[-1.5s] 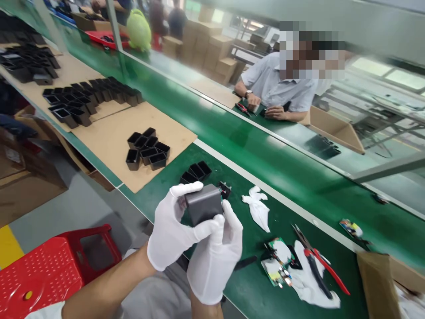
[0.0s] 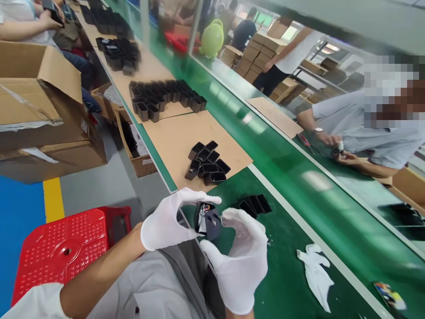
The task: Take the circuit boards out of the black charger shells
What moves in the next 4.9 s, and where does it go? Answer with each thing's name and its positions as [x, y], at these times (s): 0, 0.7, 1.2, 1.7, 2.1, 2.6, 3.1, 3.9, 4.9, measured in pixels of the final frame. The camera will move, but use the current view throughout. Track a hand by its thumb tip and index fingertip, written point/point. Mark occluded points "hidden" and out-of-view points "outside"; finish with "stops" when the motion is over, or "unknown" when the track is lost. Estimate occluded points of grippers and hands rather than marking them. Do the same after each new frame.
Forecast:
black charger shell: [206, 221] [254, 263] [260, 270] [260, 269] [265, 282] [305, 318] outside outside [269, 278]
green circuit board with plug: [209, 221] [263, 266] [269, 272] [271, 271] [277, 265] outside outside outside [279, 282]
left hand: [205, 230]/[210, 199] [265, 280]/[286, 258] [262, 276]/[290, 262] [265, 273]/[284, 261] [277, 277]/[265, 255] outside/[333, 302] outside/[353, 318] outside/[348, 318] [257, 283]/[298, 268]
right hand: [201, 232]/[230, 215] [269, 278]/[281, 260] [273, 284]/[290, 269] [275, 279]/[293, 264] [295, 259]/[279, 244] outside outside outside [268, 285]/[332, 307]

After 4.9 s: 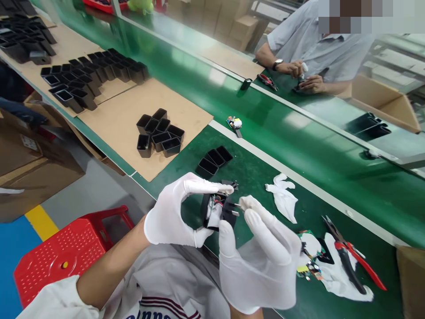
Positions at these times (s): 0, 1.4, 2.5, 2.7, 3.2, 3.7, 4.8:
black charger shell: [212, 211] [183, 188] [189, 205] [184, 209] [249, 233] [284, 228] [280, 235]
green circuit board with plug: [220, 211] [192, 190] [193, 202] [189, 207] [258, 237] [295, 234] [301, 237]
red and black pliers: [349, 253] [349, 253] [349, 253] [349, 253] [353, 264] outside [333, 290]
black tweezers: [256, 257] [256, 257] [276, 258] [270, 263] [273, 277] stops
left hand: [210, 220]/[228, 191] [189, 203]/[183, 167] [191, 206]/[188, 190] [193, 210]/[190, 194] [250, 237]/[266, 217] [278, 225]/[306, 220] [264, 225]/[298, 225]
right hand: [220, 218]/[252, 212] [185, 215]/[180, 207] [282, 266]/[275, 258] [276, 261]/[270, 257] [354, 272]/[352, 276] outside [337, 281]/[349, 297]

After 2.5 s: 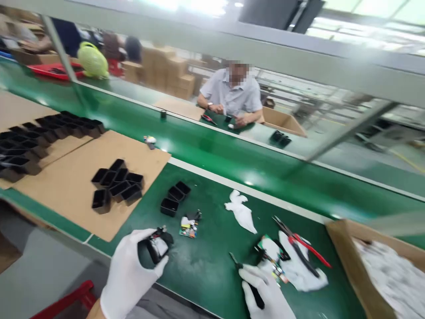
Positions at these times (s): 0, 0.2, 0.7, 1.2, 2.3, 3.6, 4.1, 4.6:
black charger shell: [155, 248] [151, 255] [211, 257] [237, 240] [237, 247] hidden hidden [226, 240]
green circuit board with plug: [160, 244] [158, 250] [220, 257] [248, 242] [251, 243] [301, 257] [300, 257] [293, 229]
red and black pliers: [300, 245] [300, 245] [298, 250] [342, 259] [287, 283] outside outside outside
black tweezers: [244, 273] [243, 280] [255, 291] stops
left hand: [157, 249]/[152, 231] [161, 252]/[156, 236] [213, 261]/[220, 236] [234, 239]/[249, 226] [225, 243]/[246, 233] unknown
right hand: [249, 279]/[242, 273] [244, 276]/[239, 274] [299, 258]/[300, 262] [352, 253]/[344, 269] [281, 273]/[292, 284] outside [294, 264]/[308, 254] [292, 241]/[293, 221]

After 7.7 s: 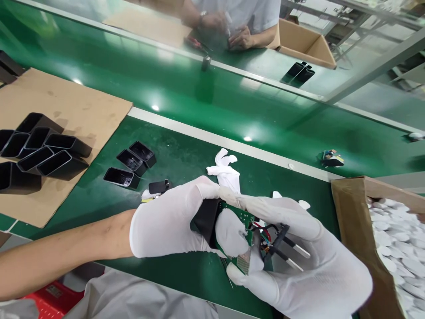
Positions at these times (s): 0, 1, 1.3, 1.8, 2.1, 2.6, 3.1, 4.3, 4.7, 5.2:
black charger shell: [208, 222] [207, 221] [206, 222] [206, 222] [206, 223] [216, 226] [207, 229] [205, 228] [205, 229] [209, 227]
green circuit board with plug: [244, 239] [237, 234] [237, 235] [232, 231] [231, 233] [272, 273] [245, 253] [234, 245] [234, 245] [252, 253]
left hand: [241, 248]/[250, 225] [234, 255]/[235, 214] [229, 251]/[236, 205] [233, 202]/[222, 207] [215, 239]/[219, 210] [233, 265]/[240, 219] [250, 272]/[255, 234] [235, 233]/[230, 222] [228, 245]/[234, 213] [229, 232]/[234, 217]
right hand: [222, 250]/[248, 198] [215, 248]/[236, 202] [216, 247]/[236, 201] [210, 236]/[224, 202] [204, 246]/[222, 205] [249, 270]/[272, 229] [224, 261]/[248, 223] [218, 250]/[234, 216] [217, 254]/[236, 215] [227, 263]/[254, 221]

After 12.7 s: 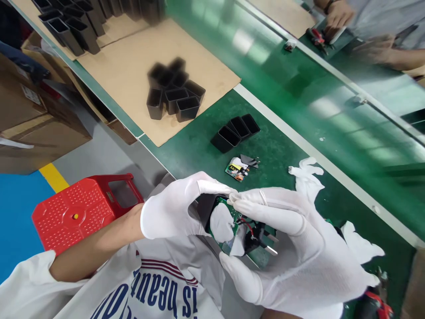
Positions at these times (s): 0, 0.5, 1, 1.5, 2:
black charger shell: hidden [202, 211] [204, 210] [206, 211] [215, 210]
green circuit board with plug: [232, 227] [228, 224] [224, 219] [223, 218] [222, 212]
right hand: [222, 233]/[234, 201] [221, 231]/[230, 201] [214, 227]/[225, 196] [216, 221]/[224, 195] [232, 244]/[289, 184]

